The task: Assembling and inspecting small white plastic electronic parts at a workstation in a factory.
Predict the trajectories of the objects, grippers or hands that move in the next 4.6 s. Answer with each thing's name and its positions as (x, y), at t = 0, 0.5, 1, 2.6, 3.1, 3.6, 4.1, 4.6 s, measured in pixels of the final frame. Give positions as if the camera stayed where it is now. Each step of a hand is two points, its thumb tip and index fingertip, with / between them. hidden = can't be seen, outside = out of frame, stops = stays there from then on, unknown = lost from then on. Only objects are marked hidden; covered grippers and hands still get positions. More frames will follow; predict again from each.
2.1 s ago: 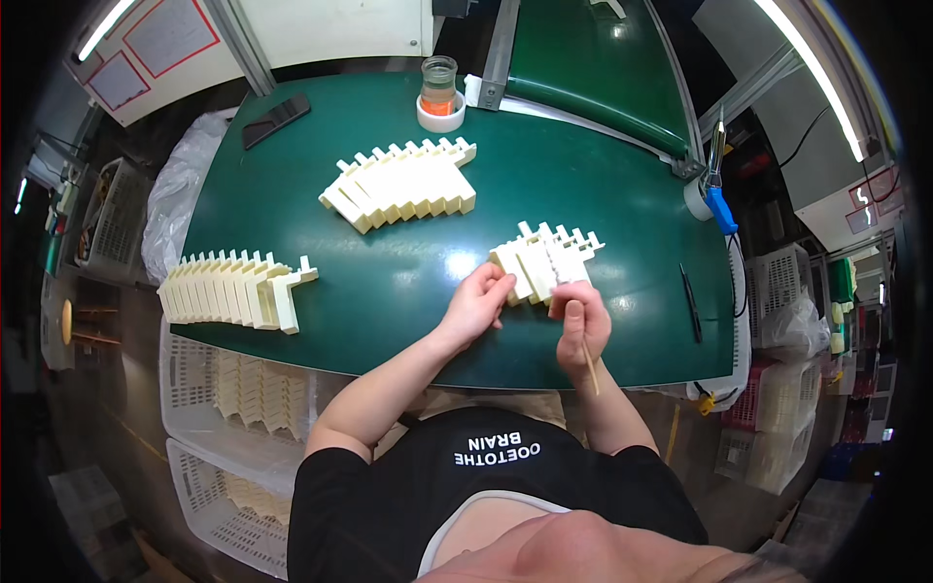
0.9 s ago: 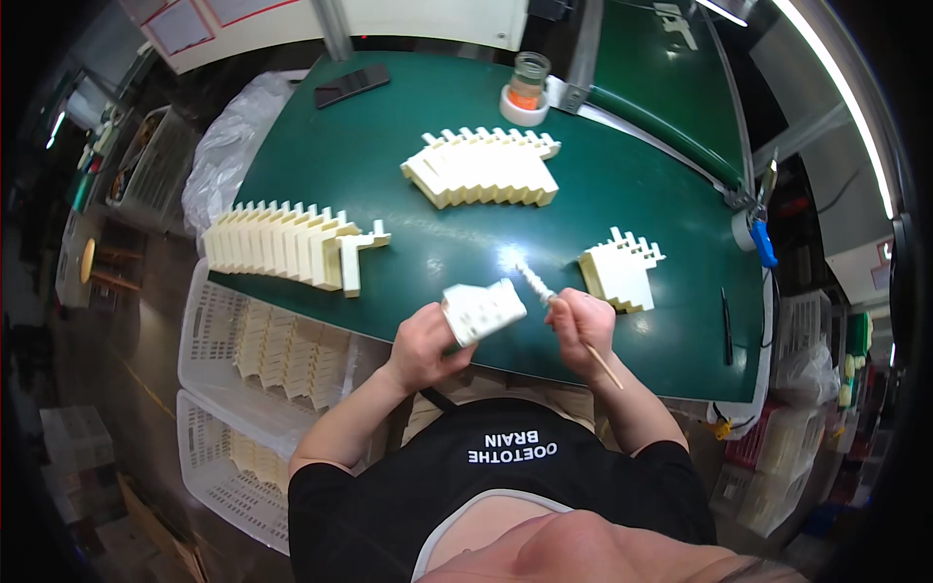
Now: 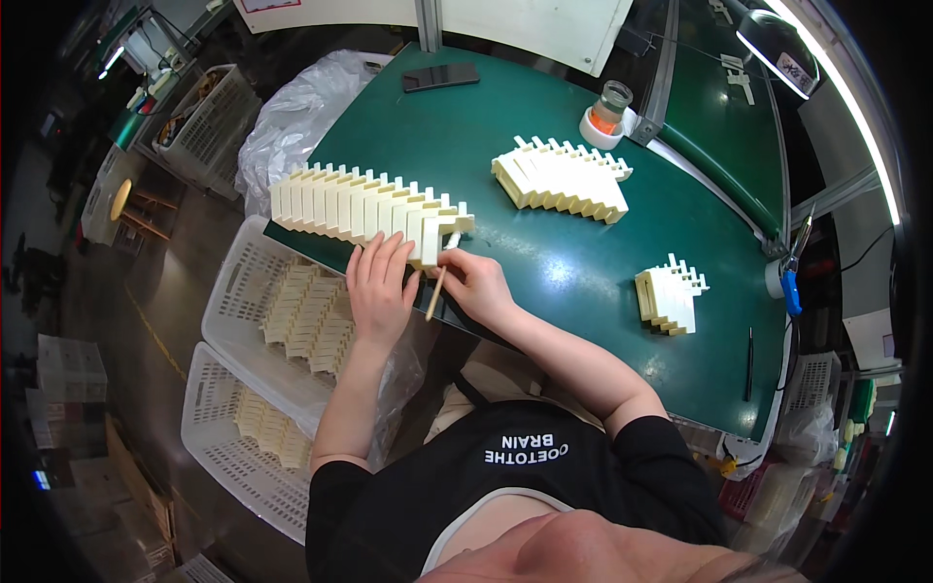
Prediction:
wooden swab stick with white tip: (443, 273) (655, 317) (686, 358) (523, 311) (466, 278) (641, 311) (689, 347) (651, 328)
white plastic bracket: (647, 294) (647, 294) (636, 278) (487, 277) (450, 241) stops
white plastic bracket: hidden hidden (659, 301) (659, 301) (659, 301) (659, 301) (649, 288) (608, 303)
left hand: (414, 274)/(408, 243) (522, 313)/(533, 298) (639, 290)/(634, 297) (483, 290)/(495, 287) (456, 312)/(462, 306) (547, 335)/(555, 324) (648, 294)/(641, 299) (601, 309)/(604, 311)
right hand: (435, 272)/(439, 265) (637, 305)/(632, 298) (684, 332)/(681, 326) (503, 318)/(510, 306) (455, 279)/(461, 275) (620, 308)/(619, 296) (687, 325)/(681, 313) (638, 322)/(643, 329)

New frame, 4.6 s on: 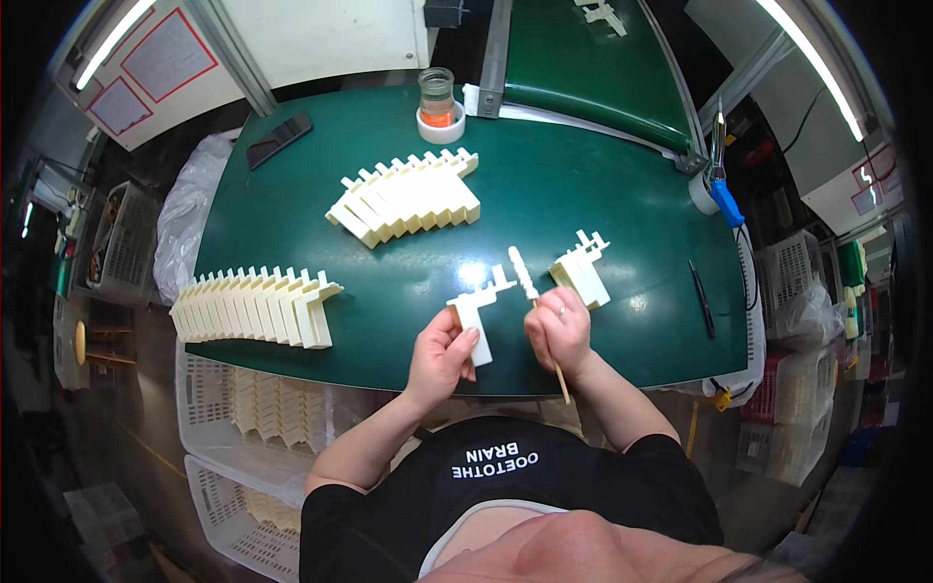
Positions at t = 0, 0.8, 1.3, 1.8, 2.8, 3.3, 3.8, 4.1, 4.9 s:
wooden swab stick with white tip: (542, 322) (519, 352) (412, 347) (384, 331) (564, 321) (531, 361) (549, 341) (553, 328) (496, 357)
white plastic bracket: (474, 319) (435, 351) (367, 325) (326, 316) stops
white plastic bracket: (574, 278) (574, 278) (574, 278) (574, 278) (476, 312) (464, 310) (475, 311) (477, 314) (434, 311)
white plastic bracket: (589, 273) (589, 273) (589, 273) (589, 273) (500, 308) (503, 308) (507, 316) (511, 320) (457, 315)
left hand: (473, 325)/(481, 323) (427, 371)/(424, 359) (364, 346)/(374, 333) (383, 387)/(388, 379) (504, 319)/(486, 291) (499, 330)/(466, 302) (505, 330)/(475, 304) (504, 332)/(474, 306) (449, 327)/(445, 294)
right hand: (522, 322)/(533, 326) (492, 334)/(507, 347) (394, 360)/(393, 346) (378, 350)/(383, 333) (528, 350)/(544, 324) (512, 357)/(520, 362) (526, 340)/(540, 346) (534, 329)/(546, 337) (481, 358)/(504, 358)

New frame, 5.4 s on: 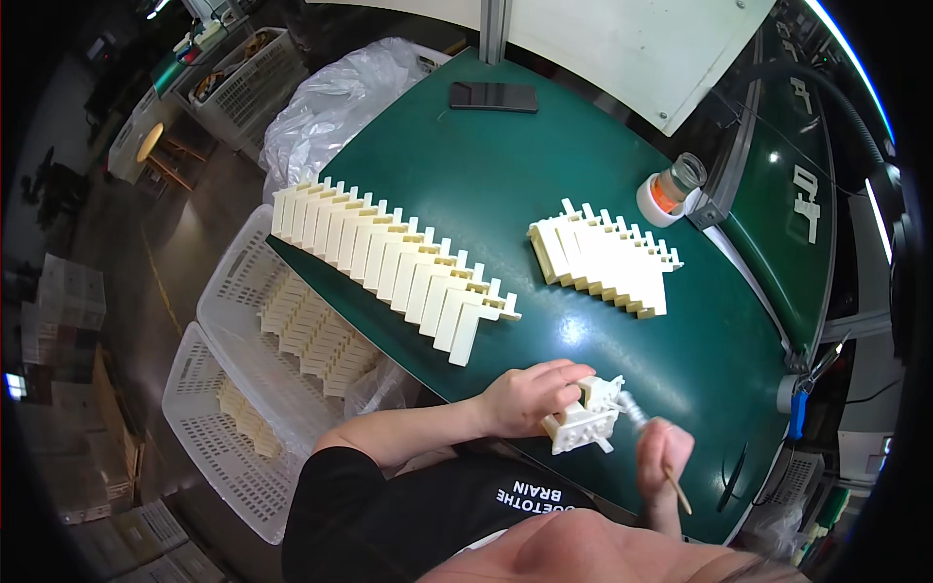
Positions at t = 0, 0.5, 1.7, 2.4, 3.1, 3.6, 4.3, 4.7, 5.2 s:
wooden swab stick with white tip: (655, 449) (633, 441) (581, 406) (522, 370) (490, 204) (445, 202) (409, 231) (394, 257) (394, 270)
long row of nested white plastic parts: (379, 258) (379, 258) (379, 258) (378, 254) (390, 245) (409, 237) (399, 243) (401, 241) (411, 241)
white plastic bracket: (469, 326) (469, 326) (469, 326) (456, 312) hidden hidden hidden hidden hidden
white plastic bracket: (580, 427) (573, 368) (555, 373) (493, 335) (491, 340) stops
white plastic bracket: (599, 394) (625, 385) (479, 322) (474, 323) (473, 328) stops
left hand: (575, 420)/(578, 390) (590, 397)/(592, 350) (542, 422)/(543, 399) (438, 336)/(421, 291) (493, 322)/(434, 243) (314, 168)/(300, 162) (305, 187)/(299, 165) (336, 192)/(315, 174) (360, 227)/(312, 174)
right hand: (666, 426)/(650, 454) (619, 413)/(623, 411) (539, 413)/(544, 406) (494, 381)/(499, 366) (474, 186)/(466, 200) (418, 213)/(418, 193) (388, 263)/(382, 227) (391, 289)/(380, 267) (391, 304)/(374, 265)

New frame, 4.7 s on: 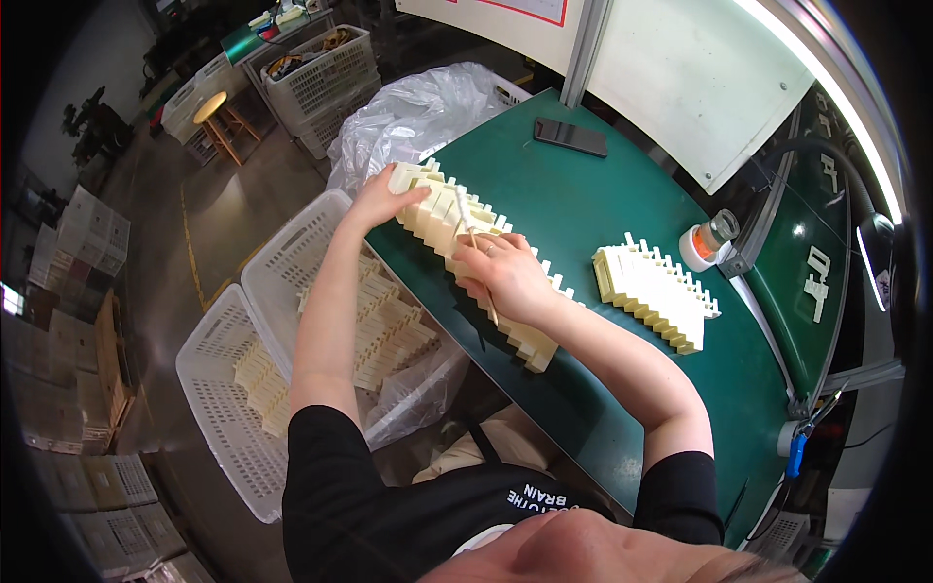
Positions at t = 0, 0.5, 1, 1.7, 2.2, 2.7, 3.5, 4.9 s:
wooden swab stick with white tip: (477, 255) (472, 267) (557, 235) (559, 239) (552, 231) (502, 290) (474, 293) (542, 215)
long row of nested white plastic parts: (469, 248) (479, 249) (479, 254) (480, 260) (480, 259) (480, 259) (486, 267) (487, 265)
left hand: (420, 190)/(399, 170) (439, 226)/(399, 170) unknown
right hand: (468, 283)/(463, 261) (463, 297)/(456, 259) (553, 214)/(538, 226) (559, 211)/(541, 233) (545, 212)/(535, 230) (483, 321)/(486, 280) (459, 321)/(466, 272) (513, 235)/(526, 229)

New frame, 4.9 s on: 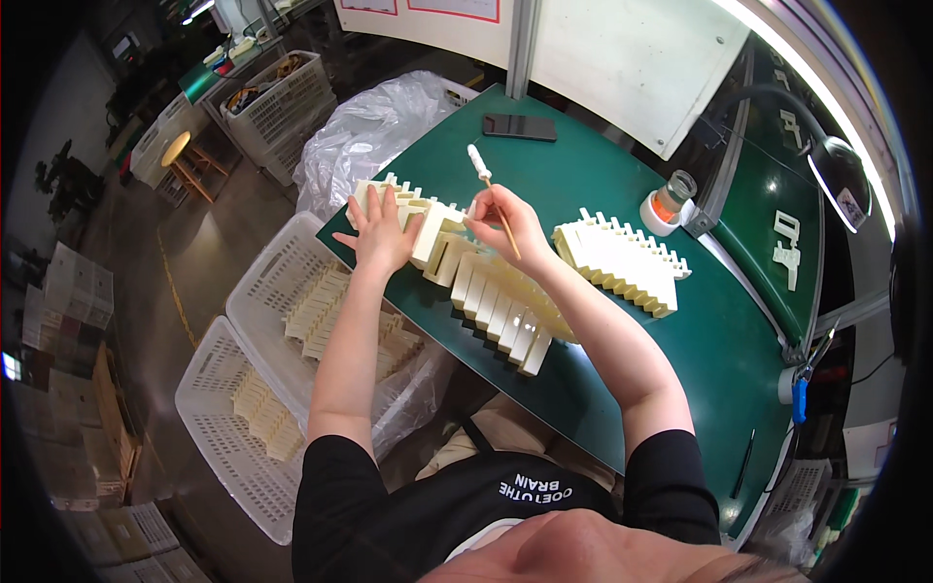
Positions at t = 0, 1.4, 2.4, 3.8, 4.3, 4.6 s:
wooden swab stick with white tip: (496, 203) (700, 397) (697, 398) (696, 420) (695, 425) (660, 415)
white plastic bracket: (434, 233) (650, 399) (646, 401) (655, 421) (645, 413) (642, 377)
left hand: (417, 217)/(385, 185) (624, 430)/(630, 385) (622, 432)/(630, 387) (625, 449)/(647, 398) (631, 436)/(645, 390) (643, 386)/(639, 347)
right hand: (471, 225)/(483, 217) (665, 401)/(665, 407) (663, 402)/(664, 409) (663, 428)/(667, 429) (690, 425)/(677, 436) (624, 424)/(633, 402)

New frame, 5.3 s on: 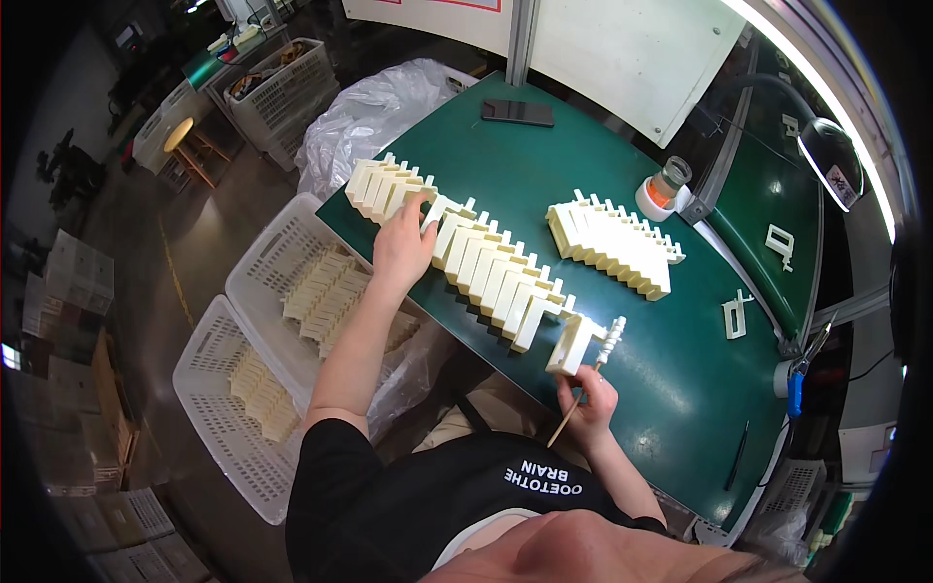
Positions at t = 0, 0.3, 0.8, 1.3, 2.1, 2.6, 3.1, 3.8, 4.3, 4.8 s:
wooden swab stick with white tip: (588, 382) (573, 379) (557, 368) (543, 352) (567, 347) (685, 344) (700, 334) stops
long row of nested white plastic parts: (448, 245) (450, 245) (459, 250) (457, 244) (471, 245) (465, 243) (465, 243) (465, 243) (465, 243) (474, 252)
white plastic bracket: (532, 321) (532, 321) (530, 323) (515, 309) (531, 300) (535, 301) (535, 301) (535, 301) (535, 301) hidden
white plastic bracket: (518, 309) (518, 309) (516, 311) (503, 297) (517, 290) (520, 291) (520, 291) (520, 291) (520, 291) hidden
white plastic bracket: (573, 343) (557, 344) (545, 335) (534, 321) (549, 310) (549, 309) (549, 309) (549, 309) (549, 309) (542, 315)
left hand: (431, 222)/(423, 196) (430, 230)/(423, 207) (375, 177)/(347, 155) (376, 191)/(359, 176) (391, 203)/(376, 175) (503, 358)/(507, 327) (500, 352)/(503, 321) (471, 314)/(462, 280) (439, 276)/(418, 242) (441, 239)/(409, 226)
right hand: (560, 377)/(565, 372) (549, 380)/(553, 374) (533, 370)/(536, 364) (523, 357)/(525, 350) (543, 354)/(549, 339) (682, 363)/(681, 341) (603, 366)/(598, 352) (603, 367)/(598, 353) (603, 368)/(598, 354) (568, 332)/(567, 311)

